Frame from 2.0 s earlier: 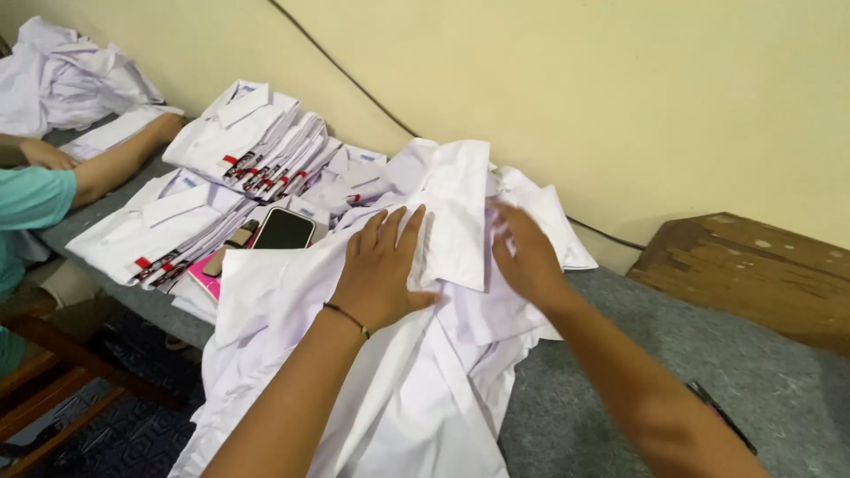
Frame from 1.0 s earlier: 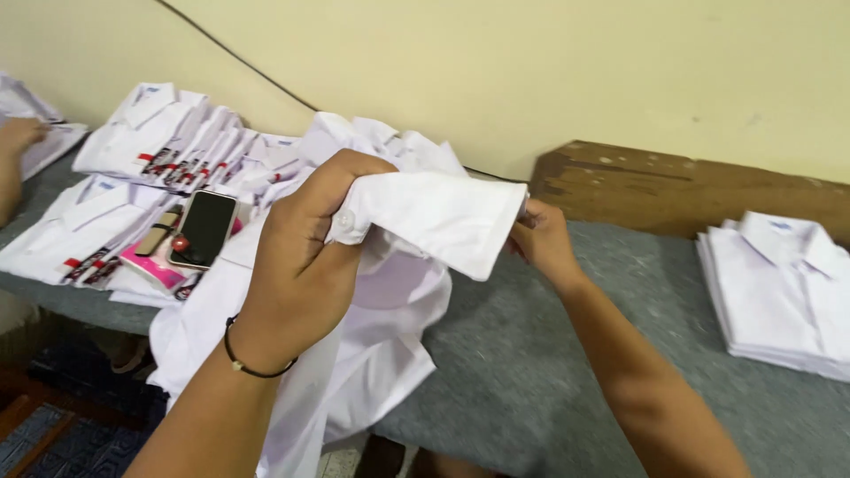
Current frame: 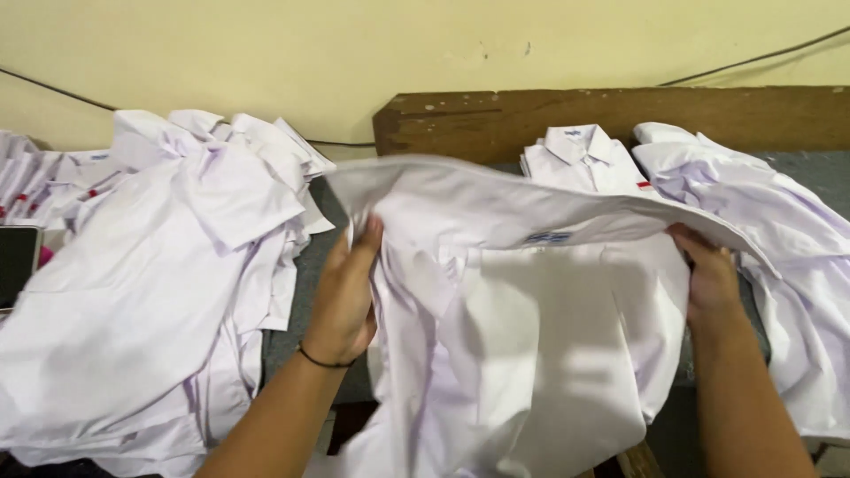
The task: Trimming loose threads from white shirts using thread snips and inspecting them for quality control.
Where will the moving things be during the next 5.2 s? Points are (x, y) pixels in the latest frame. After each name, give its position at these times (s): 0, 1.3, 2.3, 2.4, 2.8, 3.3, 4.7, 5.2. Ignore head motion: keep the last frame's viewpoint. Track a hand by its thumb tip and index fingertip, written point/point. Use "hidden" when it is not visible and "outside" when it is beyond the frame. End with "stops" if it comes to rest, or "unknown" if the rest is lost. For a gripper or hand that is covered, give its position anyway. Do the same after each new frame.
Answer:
white collared shirt: (525, 332) (478, 338) (436, 367) (434, 381) (438, 340) (439, 338) (410, 359) (419, 362)
left hand: (376, 221)/(386, 203) (453, 237)/(452, 240) (257, 281)/(266, 288) (261, 338)/(266, 359) (291, 271)/(282, 283) (322, 257)/(312, 259) unknown
right hand: (669, 235)/(675, 226) (507, 265)/(520, 277) (632, 323)/(649, 328) (664, 329)/(684, 332) (598, 240)/(598, 249) (581, 246)/(583, 245) (562, 320)/(556, 329) (560, 315)/(559, 317)

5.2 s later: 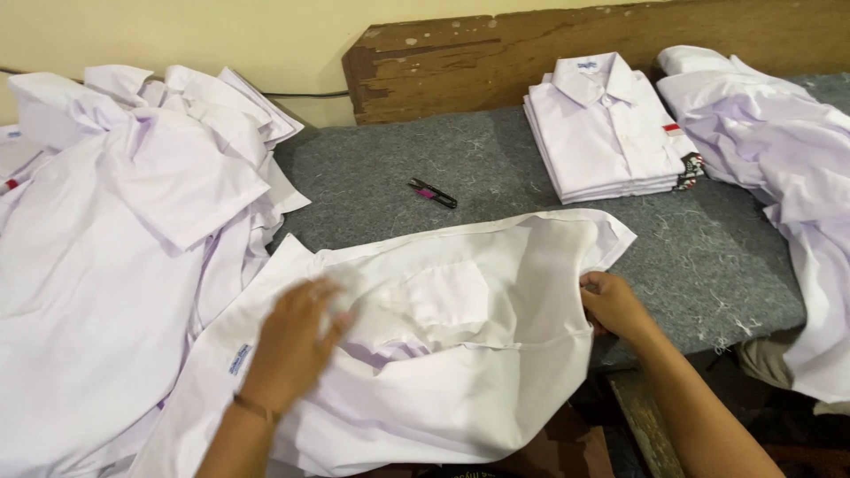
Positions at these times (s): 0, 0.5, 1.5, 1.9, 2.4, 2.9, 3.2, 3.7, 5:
white collared shirt: (418, 352) (428, 342) (445, 332) (444, 339) (438, 353) (443, 351) (449, 349) (451, 350) (442, 344)
left hand: (341, 313)/(337, 289) (311, 292)/(276, 266) (304, 286)/(302, 257) (374, 383)/(398, 367) (362, 414)/(365, 397) (291, 266)/(269, 254) (279, 257)/(265, 248) (317, 264)/(305, 230) (360, 281)/(350, 249)
right hand: (574, 292)/(572, 294) (583, 288)/(589, 290) (645, 243)/(661, 242) (648, 266)/(666, 255) (642, 275)/(657, 263) (625, 232)/(629, 228) (634, 222)/(639, 222) (587, 231)/(594, 208) (528, 257)/(531, 226)

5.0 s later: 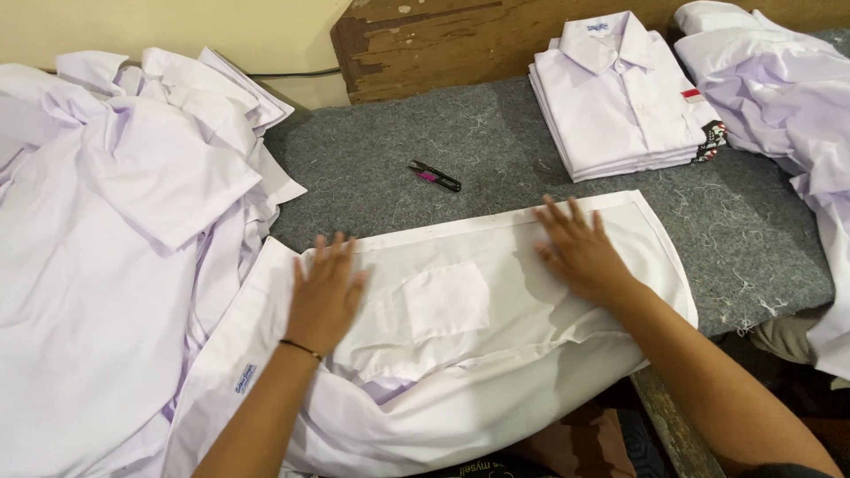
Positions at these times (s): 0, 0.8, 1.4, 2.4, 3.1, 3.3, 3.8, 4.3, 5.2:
white collared shirt: (452, 339) (456, 331) (463, 322) (461, 293) stops
left hand: (363, 276)/(351, 242) (337, 249)/(329, 241) (328, 237)/(320, 237) (361, 235)/(363, 223) (345, 201)/(345, 212) (358, 211)/(360, 211) (362, 215)/(365, 214) (368, 228)/(366, 217) (369, 222)/(370, 221)
right hand: (540, 244)/(542, 210) (536, 213)/(534, 205) (550, 199)/(552, 197) (429, 208)/(429, 202) stops

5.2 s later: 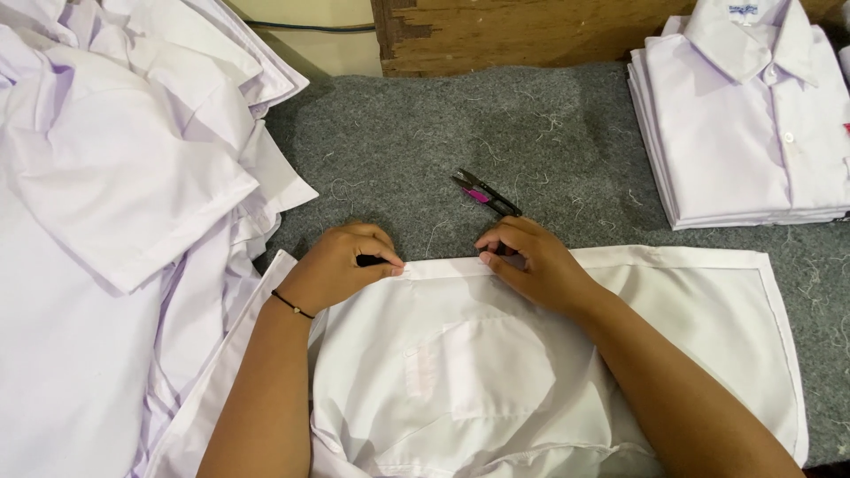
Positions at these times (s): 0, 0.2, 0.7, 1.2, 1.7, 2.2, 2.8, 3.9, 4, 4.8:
black and pink thread snips: (486, 194) (486, 194) (486, 194) (486, 194) (486, 194) (486, 194) (486, 194) (486, 194) (484, 195) (460, 197)
left hand: (400, 269)/(400, 265) (397, 259)/(398, 258) (397, 271)/(396, 265) (389, 253)/(391, 256) (398, 270)/(395, 266) (382, 236)/(386, 243) (398, 266)/(381, 283) (324, 243)/(308, 226) (331, 273)/(305, 234) (330, 240)/(337, 232)
right hand: (485, 258)/(482, 251) (486, 258)/(483, 251) (486, 258)/(481, 252) (484, 257)/(481, 251) (485, 258)/(483, 252) (488, 257)/(484, 249) (534, 243)/(564, 254) (511, 201)/(530, 199) (482, 206)/(503, 191) (470, 207)/(463, 202)

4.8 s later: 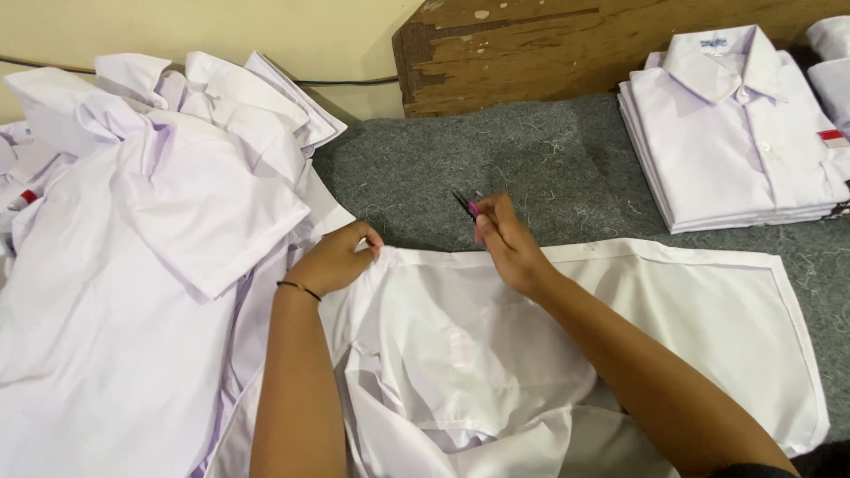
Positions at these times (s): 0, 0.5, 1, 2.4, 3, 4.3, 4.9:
black and pink thread snips: (477, 214) (482, 251) (476, 260) (475, 267) stops
left hand: (369, 253)/(374, 247) (443, 278)/(439, 263) (444, 262)/(448, 261) (445, 253)/(447, 260) (440, 250)/(446, 258) (437, 251)/(445, 262) (438, 253)/(440, 266)
right hand: (485, 219)/(479, 216) (485, 240)/(480, 267) (484, 250)/(474, 268) (481, 256)/(476, 274) (480, 258)/(480, 273) (475, 264)/(475, 255) (472, 267)/(472, 258)

